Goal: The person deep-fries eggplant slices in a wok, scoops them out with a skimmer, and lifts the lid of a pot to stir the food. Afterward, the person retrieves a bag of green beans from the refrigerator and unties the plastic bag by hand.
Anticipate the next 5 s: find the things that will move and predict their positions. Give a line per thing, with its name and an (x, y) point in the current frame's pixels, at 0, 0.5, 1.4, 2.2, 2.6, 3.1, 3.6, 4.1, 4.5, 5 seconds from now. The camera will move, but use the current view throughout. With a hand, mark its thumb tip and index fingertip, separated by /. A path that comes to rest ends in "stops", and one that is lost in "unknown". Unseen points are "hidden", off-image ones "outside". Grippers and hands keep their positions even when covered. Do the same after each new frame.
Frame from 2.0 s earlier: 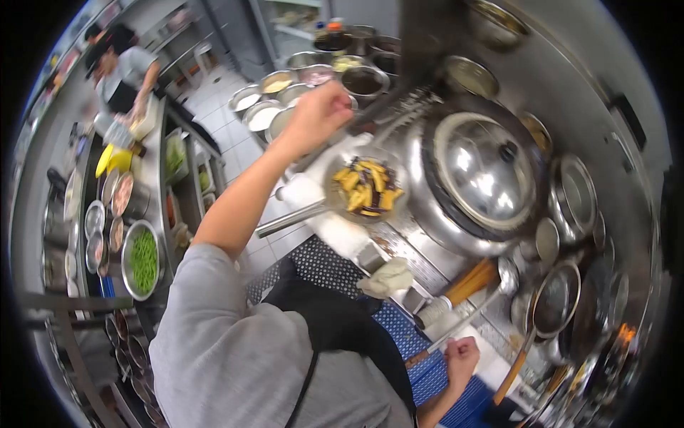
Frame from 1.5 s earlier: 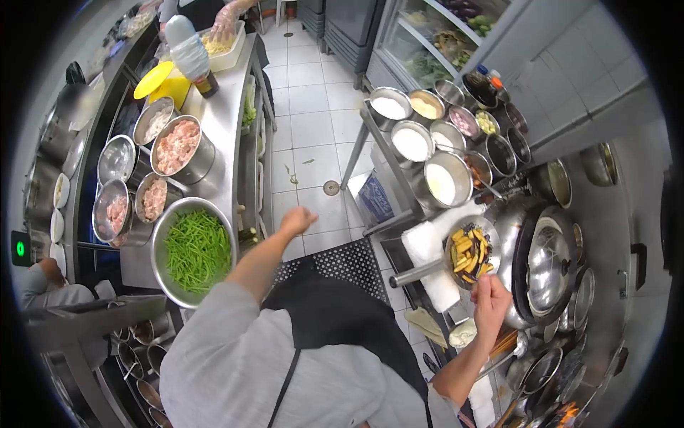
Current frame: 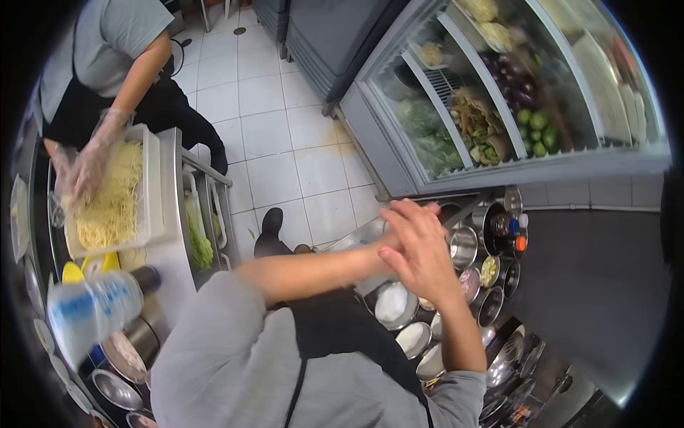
glass refrigerator door: (497, 94) (497, 94) (497, 94) (540, 55) (551, 52) (555, 27) (472, 37) (473, 131) (466, 149) (460, 159)
left hand: (417, 223)/(428, 209) (434, 242)/(457, 194) (367, 123)/(378, 98) (338, 69)/(349, 69) (346, 74)/(352, 77) (345, 83)/(346, 86) (393, 95)/(401, 97) (438, 115)/(441, 110) (424, 120)/(429, 118) (418, 111)/(426, 113)
right hand: (390, 250)/(398, 216) (491, 192)/(459, 165) (428, 21)/(430, 21) outside outside unknown

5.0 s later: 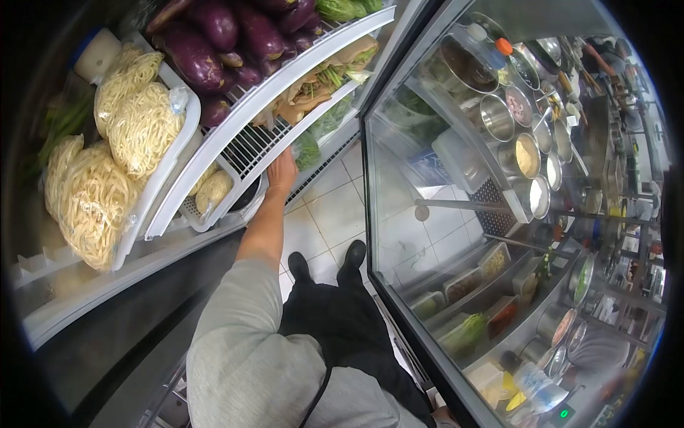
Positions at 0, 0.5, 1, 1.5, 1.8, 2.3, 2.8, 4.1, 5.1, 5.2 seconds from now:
glass refrigerator door: (508, 209) (508, 246) outside (368, 367) (425, 400) (221, 95) (319, 56) stops
clear plastic bag of green beans: (306, 151) (312, 230) (279, 300) (272, 297) (274, 295) (317, 290) (494, 289) (605, 214) (618, 166) (618, 164)
left hand: (290, 157)/(288, 145) (294, 239)/(296, 231) (272, 303)/(275, 292) (267, 303)/(268, 291) (266, 303)/(268, 288) (308, 289)/(310, 280) (486, 281)/(495, 276) (614, 207)/(616, 202) (616, 162)/(617, 158) (617, 160)/(618, 156)

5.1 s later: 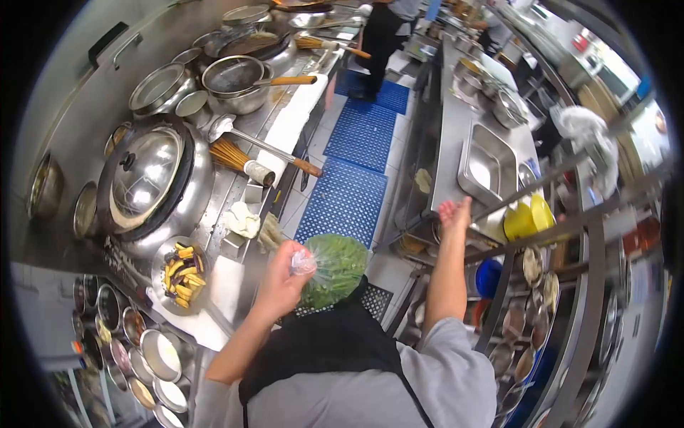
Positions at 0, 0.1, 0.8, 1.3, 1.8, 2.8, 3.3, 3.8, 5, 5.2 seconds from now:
clear plastic bag of green beans: (331, 270) (350, 244) (439, 152) (467, 168) (475, 172) (468, 168) (472, 167) (473, 168) (466, 164) (465, 169)
rectangular stainless steel pan: (488, 165) (488, 163) (482, 133) stops
left hand: (313, 269)/(307, 258) (333, 246)/(328, 235) (432, 146)/(432, 137) (471, 163)/(480, 155) (475, 167)/(483, 161) (474, 160)/(478, 147) (476, 154)/(481, 151) (476, 158)/(478, 158) (474, 153)/(476, 152) (471, 154)/(475, 153)
right hand: (467, 196)/(454, 202) (484, 186)/(471, 194) (472, 142)/(467, 142) (478, 167)/(482, 163) (483, 179)/(481, 178) (476, 166)/(485, 156) (477, 163)/(481, 162) (479, 165)/(481, 162) (479, 157)/(481, 156) (477, 164)/(478, 162)

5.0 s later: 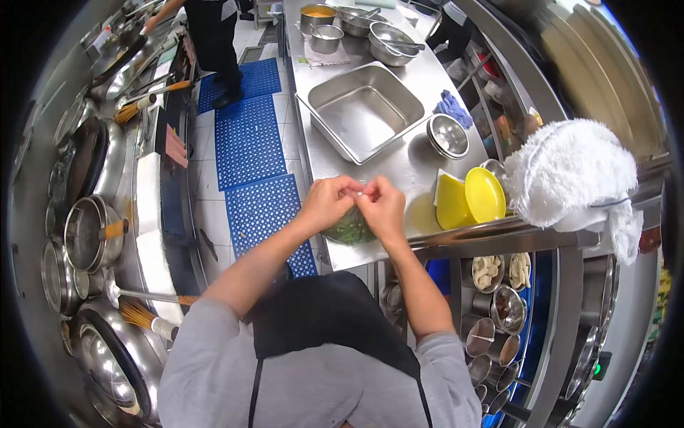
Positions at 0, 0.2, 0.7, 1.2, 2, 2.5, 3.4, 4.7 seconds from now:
right hand: (365, 193)/(366, 191) (367, 197)/(367, 194) (362, 199)/(363, 193) (355, 202)/(354, 189) (356, 203)/(355, 189) stops

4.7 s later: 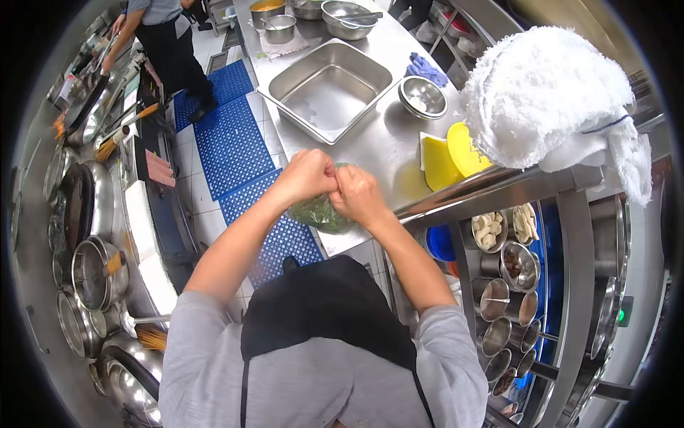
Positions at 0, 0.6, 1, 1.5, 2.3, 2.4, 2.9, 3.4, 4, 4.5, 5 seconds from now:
left hand: (334, 181)/(329, 175) (328, 182)/(332, 176) (335, 179)/(335, 168) (331, 183)/(329, 167) (329, 184)/(343, 168) (329, 185)/(344, 173) (335, 179)/(331, 174) (332, 168)/(334, 160) (331, 179)/(334, 173) stops
right hand: (335, 188)/(340, 178) (340, 183)/(344, 179) (344, 185)/(343, 177) (347, 183)/(343, 177) (350, 184)/(352, 183) (341, 192)/(344, 191) (328, 190)/(339, 177) (337, 187)/(341, 184) (339, 188)/(340, 186) (347, 190)/(347, 183) (345, 184)/(343, 184)

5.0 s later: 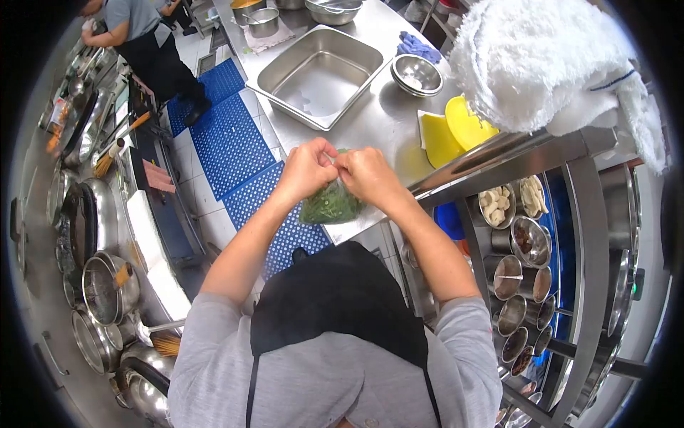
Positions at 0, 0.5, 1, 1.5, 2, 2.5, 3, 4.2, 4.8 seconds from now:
left hand: (331, 169)/(332, 159) (332, 170)/(334, 163) (325, 166)/(319, 149) (332, 170)/(335, 156) (334, 179)/(342, 167) (337, 184)/(338, 179) (339, 180)/(342, 174) (336, 177)/(336, 172) (333, 179)/(333, 175)
right hand: (344, 169)/(342, 169) (339, 170)/(338, 167) (340, 166)/(331, 152) (346, 171)/(349, 167) (346, 174)/(347, 168) (352, 180)/(350, 172) (356, 172)/(351, 168) (352, 174)/(348, 167) (347, 183)/(350, 188)

